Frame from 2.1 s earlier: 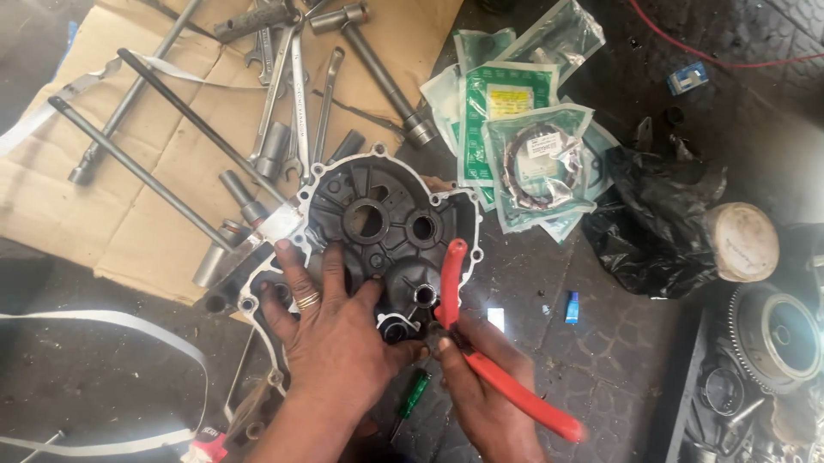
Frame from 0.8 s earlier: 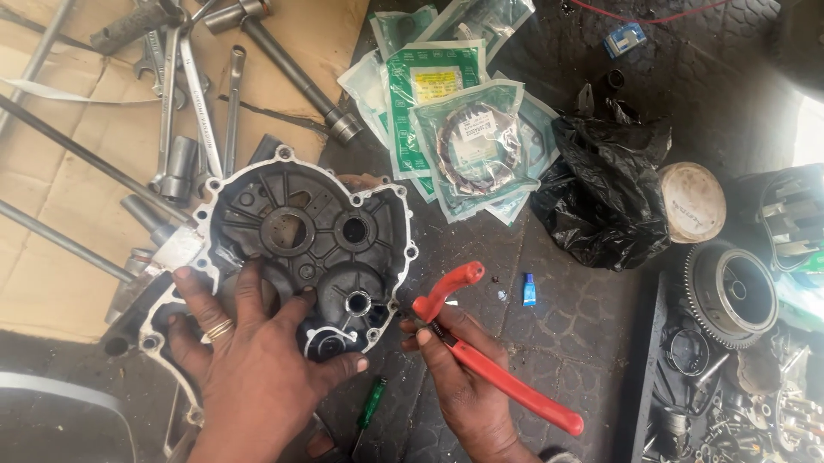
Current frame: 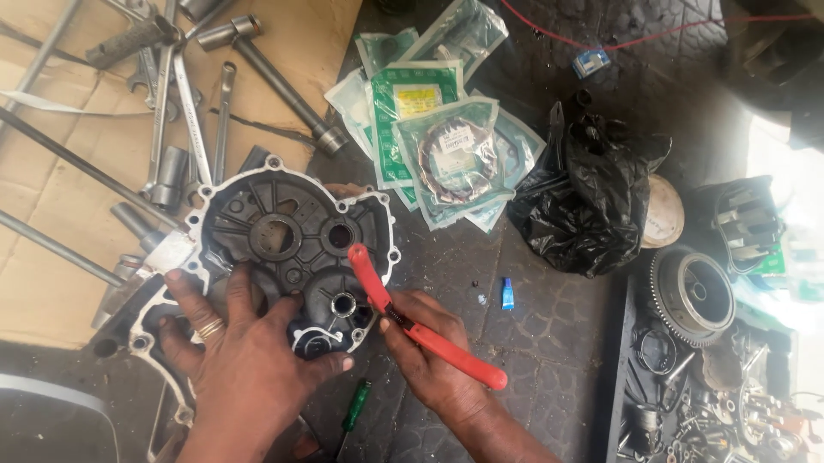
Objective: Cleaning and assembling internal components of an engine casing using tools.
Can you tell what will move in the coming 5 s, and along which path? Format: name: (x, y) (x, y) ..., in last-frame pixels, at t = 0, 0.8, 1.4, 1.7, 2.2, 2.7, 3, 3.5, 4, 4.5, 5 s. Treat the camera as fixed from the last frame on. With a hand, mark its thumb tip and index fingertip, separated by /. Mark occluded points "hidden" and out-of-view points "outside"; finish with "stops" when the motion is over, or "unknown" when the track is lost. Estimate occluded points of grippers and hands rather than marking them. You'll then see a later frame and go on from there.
red-handled circlip pliers: (397, 318) (523, 253) (510, 296) (487, 276) (466, 316) (437, 315) (430, 310) (414, 303) (406, 314) (415, 325) (420, 311)
left hand: (344, 368)/(299, 300) (341, 373)/(293, 296) (340, 340)/(294, 291) (337, 334)/(291, 283) (359, 375)/(305, 306) (359, 371)/(304, 303) (359, 369)/(304, 303) (358, 366)/(307, 300) (360, 365)/(311, 300) (355, 367)/(310, 306) (363, 370)/(309, 306)
right hand: (386, 324)/(380, 296) (507, 267)/(489, 249) (506, 298)/(482, 293) (481, 278)/(464, 275) (449, 332)/(447, 302) (422, 321)/(423, 294) (414, 321)/(416, 297) (403, 318)/(405, 297) (398, 327)/(391, 297) (425, 333)/(384, 314) (431, 332)/(409, 323)

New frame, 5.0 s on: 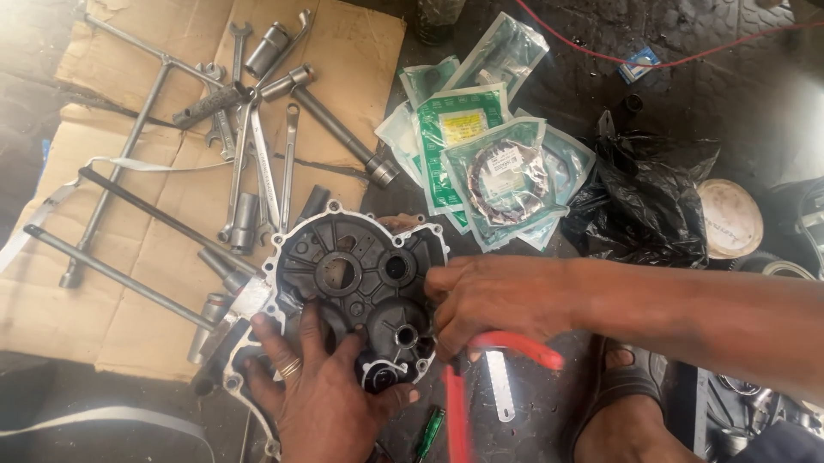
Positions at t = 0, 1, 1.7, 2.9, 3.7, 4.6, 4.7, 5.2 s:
red-handled circlip pliers: (461, 345) (504, 352) (457, 311) (502, 343) (455, 321) (522, 291) (539, 281) (516, 376)
left hand: (412, 402)/(359, 340) (413, 398)/(360, 338) (412, 395)/(365, 335) (412, 378)/(355, 333) stops
right hand: (473, 366)/(451, 356) (492, 352)/(480, 325) (438, 332)/(442, 325) (481, 338)/(478, 304) (430, 323)/(432, 316) (498, 293)/(493, 267) (517, 275)/(511, 249) (501, 367)/(494, 351)

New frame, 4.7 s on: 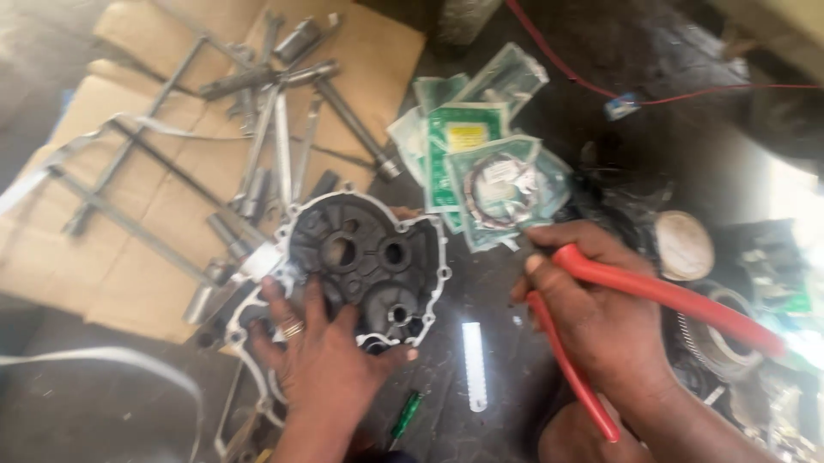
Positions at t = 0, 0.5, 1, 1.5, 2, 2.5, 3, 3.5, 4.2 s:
red-handled circlip pliers: (554, 274) (512, 366) (479, 402) (499, 345) (495, 353) (490, 365) stops
small green-handled screwdriver: (404, 418) (404, 418) (404, 418) (404, 418) (404, 418) (456, 373) (466, 339) (447, 329) (452, 318)
left hand: (411, 358)/(357, 308) (407, 361)/(357, 308) (408, 409)/(393, 382) (367, 334)/(345, 325) (375, 334)/(348, 323) (370, 332)/(341, 328) stops
right hand: (532, 267)/(526, 243) (496, 358)/(487, 344) (464, 405)/(455, 387) (481, 343)/(482, 320) (492, 370)/(477, 344) (476, 399)/(465, 377) (472, 360)/(474, 337) (450, 356)/(448, 324) (430, 327)/(432, 316)

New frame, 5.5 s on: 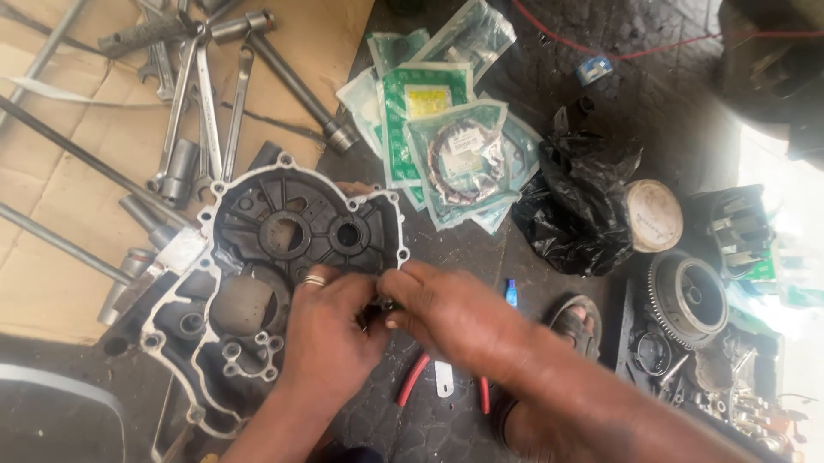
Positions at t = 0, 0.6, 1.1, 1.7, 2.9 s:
small green-handled screwdriver: (397, 304) (407, 303) (412, 305) hidden (446, 333)
left hand: (382, 313)/(375, 298) (399, 311)/(399, 295) (405, 310)/(403, 307) (394, 323)/(397, 314) (412, 342)/(398, 295)
right hand: (389, 324)/(388, 294) (410, 317)/(426, 303) (436, 332)/(433, 315) (417, 328)/(424, 313) (464, 321)/(445, 338)

